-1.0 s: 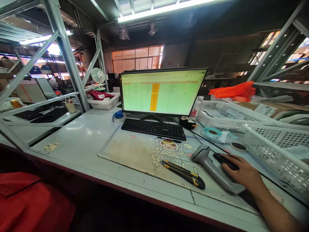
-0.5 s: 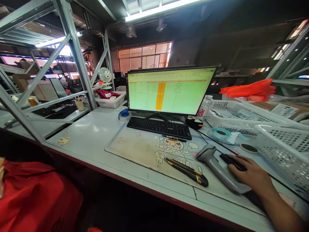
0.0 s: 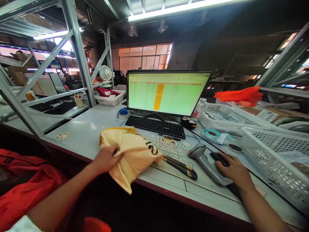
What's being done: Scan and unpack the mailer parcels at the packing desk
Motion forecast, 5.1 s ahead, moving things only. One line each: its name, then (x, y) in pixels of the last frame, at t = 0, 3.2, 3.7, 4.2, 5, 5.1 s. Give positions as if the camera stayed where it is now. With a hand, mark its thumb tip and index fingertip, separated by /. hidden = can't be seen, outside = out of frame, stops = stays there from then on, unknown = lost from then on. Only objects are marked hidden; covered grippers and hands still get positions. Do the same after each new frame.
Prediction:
yellow mailer bag: hidden hidden hidden (104, 121) (116, 148) (115, 147)
black and yellow utility knife: (181, 167) (181, 167) (181, 167) (175, 161) (132, 152) (131, 150)
right hand: (218, 159)/(218, 153) (181, 131)/(179, 128) (165, 131)/(168, 129) (172, 162)/(170, 156) (127, 156)/(124, 149) (130, 152)/(129, 145)

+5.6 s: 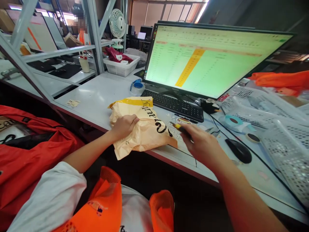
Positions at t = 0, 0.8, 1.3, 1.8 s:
yellow mailer bag: (139, 128) (134, 131) (128, 120) (134, 130)
black and yellow utility knife: (182, 130) (193, 140) (195, 143) (195, 143)
left hand: (137, 118)/(134, 123) (144, 122)/(138, 125) (131, 97)/(129, 102) (126, 90)/(124, 94)
right hand: (181, 134)/(176, 126) (175, 133)/(180, 129) (129, 133)/(133, 138) (139, 162)/(143, 170)

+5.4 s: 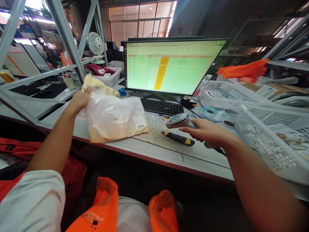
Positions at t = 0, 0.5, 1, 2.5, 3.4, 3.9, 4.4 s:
grey barcode scanner: hidden (208, 112) (218, 112) (201, 132) stops
pale yellow garment in frosted bag: hidden (135, 108) (148, 143) (119, 136) (125, 149) hidden hidden

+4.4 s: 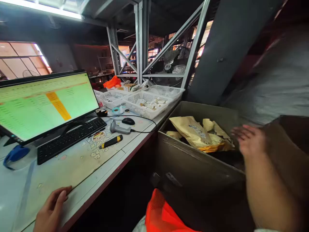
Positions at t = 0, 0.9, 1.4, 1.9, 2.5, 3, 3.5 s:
left hand: (65, 190)/(68, 189) (69, 170)/(72, 175) (93, 126)/(94, 124) (102, 125)/(99, 122) (102, 125)/(100, 124) (102, 125)/(99, 123) (96, 124)/(90, 125)

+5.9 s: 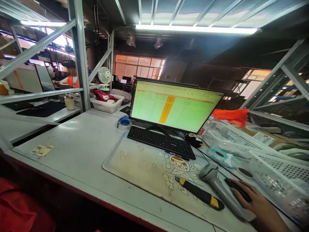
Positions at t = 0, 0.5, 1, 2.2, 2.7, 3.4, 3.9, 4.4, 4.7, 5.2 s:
black plastic mailer bag: hidden hidden (127, 183) (151, 187) (162, 189) (147, 187) (140, 183) (141, 181) (113, 159) (140, 173)
grey barcode scanner: (223, 190) (223, 190) (223, 190) (223, 190) (230, 181) (228, 184) (232, 195) (239, 210) stops
black and yellow utility knife: (200, 193) (200, 193) (200, 193) (200, 193) (200, 193) (200, 193) (200, 193) (200, 193) (200, 193) (197, 174)
black computer mouse: hidden hidden (233, 188) (239, 190) (241, 192) (243, 195) stops

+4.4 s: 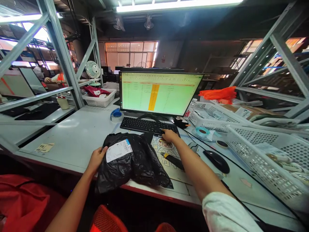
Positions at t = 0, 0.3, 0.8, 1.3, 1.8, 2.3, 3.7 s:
black plastic mailer bag: (130, 160) (104, 145) (126, 154) (126, 151) (125, 151) (123, 156) (124, 152)
black and yellow utility knife: (174, 161) (174, 161) (173, 149) (133, 154) (139, 154) (181, 144) (179, 168)
left hand: (109, 147)/(107, 154) (84, 140)/(85, 141) (124, 161)/(123, 152) (118, 144)/(120, 145) (118, 154)/(119, 152) (114, 156)/(114, 156) (126, 151)/(125, 146)
right hand: (160, 134)/(163, 131) (166, 146)/(166, 141) (171, 151)/(169, 144) (134, 158)/(130, 152) (141, 156)/(136, 150) (174, 146)/(173, 142) (129, 165)/(128, 157)

